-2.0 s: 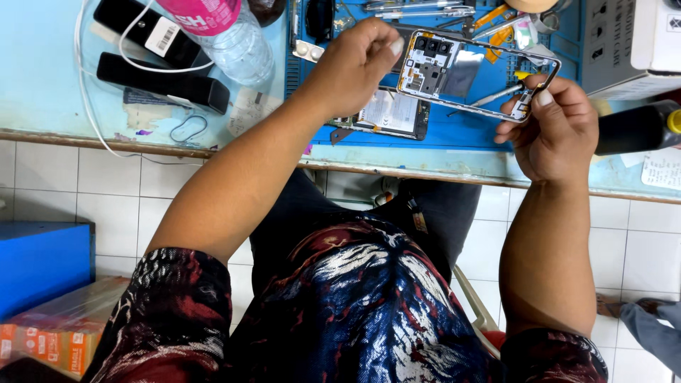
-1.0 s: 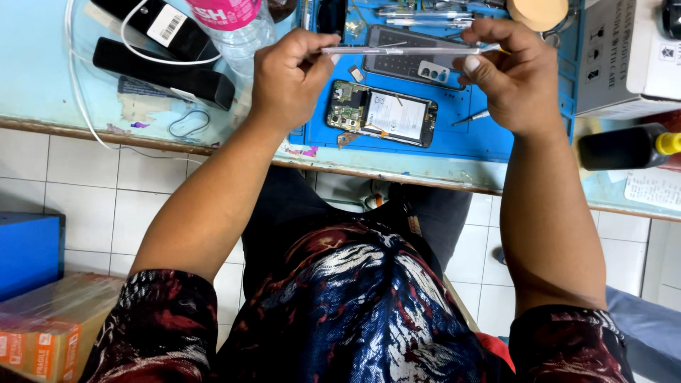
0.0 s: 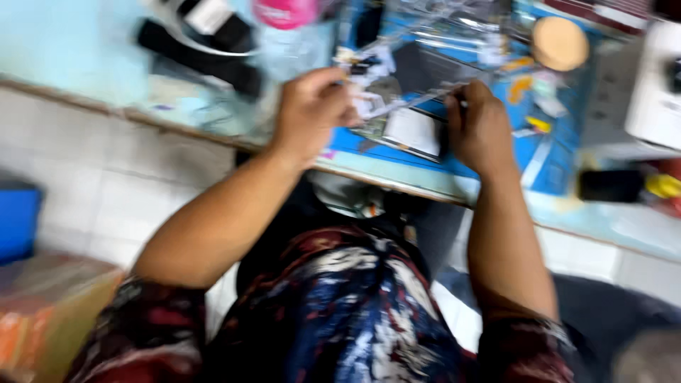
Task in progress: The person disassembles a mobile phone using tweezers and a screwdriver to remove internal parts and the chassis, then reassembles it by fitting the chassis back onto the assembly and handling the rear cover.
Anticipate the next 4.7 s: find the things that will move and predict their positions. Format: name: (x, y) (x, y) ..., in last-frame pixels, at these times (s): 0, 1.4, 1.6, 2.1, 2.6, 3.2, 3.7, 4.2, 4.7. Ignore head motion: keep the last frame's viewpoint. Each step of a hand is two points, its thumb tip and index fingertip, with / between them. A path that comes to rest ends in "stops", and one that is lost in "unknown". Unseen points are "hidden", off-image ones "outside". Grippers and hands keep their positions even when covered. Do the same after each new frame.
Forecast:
silver phone chassis frame: (417, 70) (443, 104) (453, 101) (444, 112) (458, 108) (459, 113) (464, 110) stops
opened phone assembly with battery and screen: (406, 130) hidden (512, 146) stops
left hand: (349, 88)/(355, 80) (444, 75)/(448, 67) (458, 80)/(469, 58) (466, 88)/(454, 88) (472, 94)/(469, 83) (465, 97)/(456, 88) (472, 106)/(460, 97) (471, 107)/(462, 98) (469, 102)/(459, 93)
right hand: (452, 101)/(455, 99) (460, 130)/(454, 127) (473, 124)/(467, 122) (462, 125)/(470, 116) (465, 123)/(480, 118) (474, 111)/(490, 109) (476, 105)/(479, 104) (472, 104)/(474, 105) (467, 108)/(470, 105)

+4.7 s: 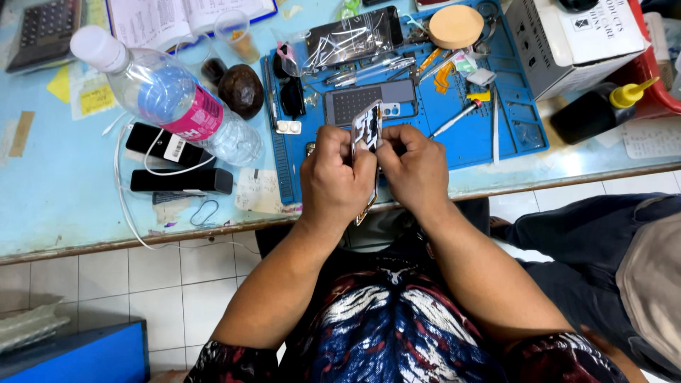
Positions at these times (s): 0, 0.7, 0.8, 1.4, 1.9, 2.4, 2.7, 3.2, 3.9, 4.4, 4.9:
silver phone chassis frame: (369, 147) (369, 149) (368, 148) (366, 159) (370, 144) (384, 128) (363, 148) (365, 163) (341, 179) (343, 171) (346, 172)
left hand: (364, 145)/(351, 144) (366, 152)/(356, 149) (365, 152)/(354, 148) (355, 143)/(341, 141) (369, 146)/(357, 138) (360, 136)/(355, 121) (340, 138)/(342, 138) (335, 162)/(327, 164) (293, 185)/(293, 155) (307, 201)/(306, 151) (307, 199)/(309, 152)
right hand: (381, 143)/(385, 138) (378, 137)/(385, 138) (378, 138)/(385, 137) (381, 147)/(381, 139) (384, 143)/(387, 140) (396, 147)/(394, 137) (390, 166)/(388, 149) (402, 146)/(365, 101) (368, 209)/(350, 150) (368, 207)/(358, 145) (375, 199)/(367, 153)

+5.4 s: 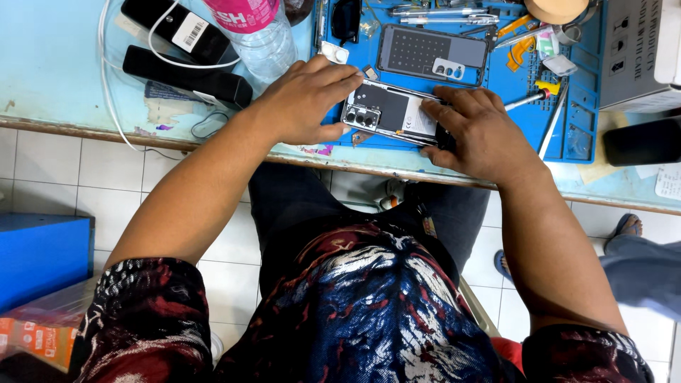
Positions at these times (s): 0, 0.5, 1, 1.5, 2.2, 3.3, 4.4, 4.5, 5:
silver phone chassis frame: (396, 112) (399, 110) (400, 110) (400, 106) (414, 92) (403, 78) (454, 62) (463, 55) (457, 70)
opened phone assembly with battery and screen: (400, 114) (403, 112) (403, 111) (404, 109) (416, 96) (419, 84) (467, 71) (467, 67) (455, 87)
left hand: (339, 130)/(356, 77) (343, 130)/(356, 78) (345, 132)/(356, 82) (352, 130)/(367, 78) (368, 101)/(374, 75) (383, 82)/(388, 71) (416, 68)/(423, 52) (417, 69)/(426, 50) (432, 80)/(450, 47)
right hand: (427, 152)/(428, 103) (431, 146)/(436, 104) (435, 143)/(444, 97) (434, 139)/(445, 95) (454, 115)/(451, 85) (418, 97)/(422, 71) (453, 90)/(474, 49) (473, 85)/(483, 58) (473, 90)/(485, 66)

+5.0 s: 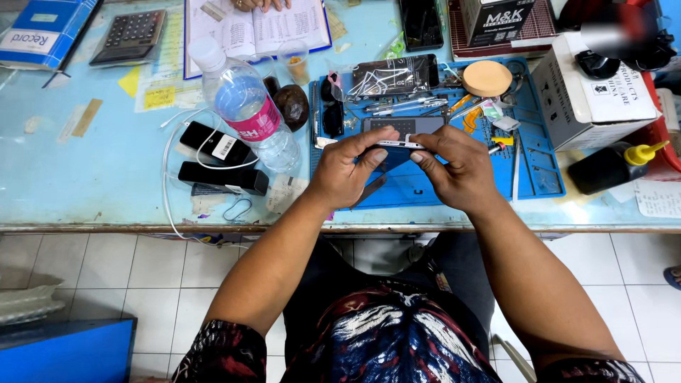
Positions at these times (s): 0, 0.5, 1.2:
silver phone chassis frame: (398, 145) (371, 137) (370, 157)
opened phone assembly with battery and screen: (394, 155) (371, 137) (371, 164)
left hand: (384, 154)/(390, 132) (339, 128)/(339, 111) (344, 166)/(345, 154)
right hand: (413, 155)/(415, 139) (400, 158)/(404, 146) (394, 166)/(386, 151)

